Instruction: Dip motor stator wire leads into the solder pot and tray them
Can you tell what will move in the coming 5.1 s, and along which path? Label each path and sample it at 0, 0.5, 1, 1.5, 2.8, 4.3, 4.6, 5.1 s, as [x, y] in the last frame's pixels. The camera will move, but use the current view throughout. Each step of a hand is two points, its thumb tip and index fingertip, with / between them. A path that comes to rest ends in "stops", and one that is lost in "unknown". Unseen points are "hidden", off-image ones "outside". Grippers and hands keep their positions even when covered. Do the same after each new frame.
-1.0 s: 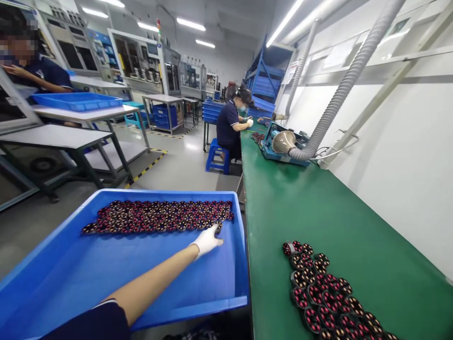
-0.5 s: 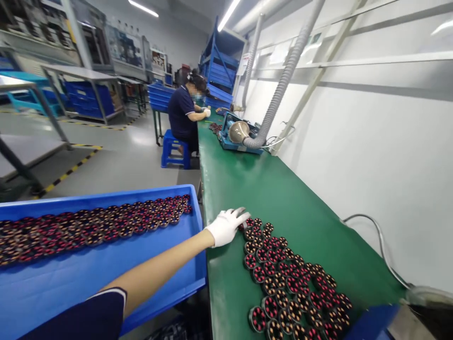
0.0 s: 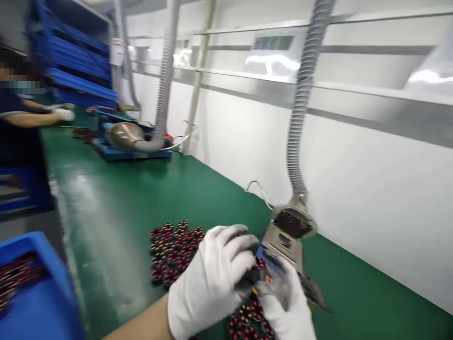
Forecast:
round motor stator with red windings: [253, 272] [314, 295] [308, 294] [306, 290] [318, 332] [310, 292] [314, 295] [305, 298]
left hand: [243, 266]/[250, 262] [321, 288]/[334, 286] [300, 278]/[319, 281] [293, 285]/[326, 278] outside/[326, 321] [329, 298]/[330, 289] [304, 281]/[301, 257] [308, 267]/[298, 271]

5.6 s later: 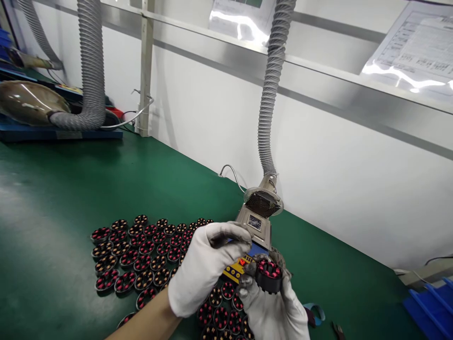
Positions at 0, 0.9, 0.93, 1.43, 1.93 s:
round motor stator with red windings: [269, 274] [258, 279] [256, 279] [267, 281] [262, 281]
left hand: [258, 254]/[256, 245] [268, 250]/[272, 249] [264, 245]/[266, 246] [262, 252]/[257, 243] [258, 240]/[256, 233]
right hand: [288, 273]/[266, 259] [257, 278]/[269, 277] [257, 277]/[270, 278] [267, 292]/[278, 285] [250, 285]/[275, 284]

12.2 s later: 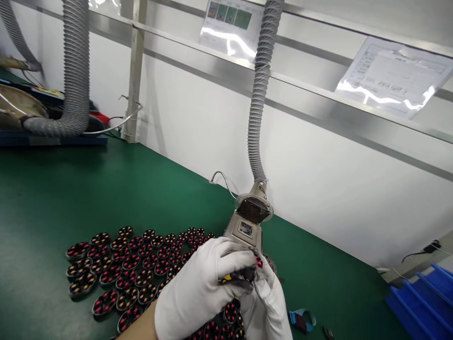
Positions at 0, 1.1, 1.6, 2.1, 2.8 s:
round motor stator with red windings: [249, 267] [251, 271] [247, 272] [243, 277] [242, 279]
left hand: [242, 266]/[260, 260] [249, 288]/[259, 256] [257, 294]/[263, 270] [255, 281]/[252, 273] [218, 231]/[220, 228]
right hand: [255, 271]/[252, 249] [266, 265]/[252, 251] [260, 263]/[246, 256] [250, 273]/[243, 256] [225, 281]/[252, 279]

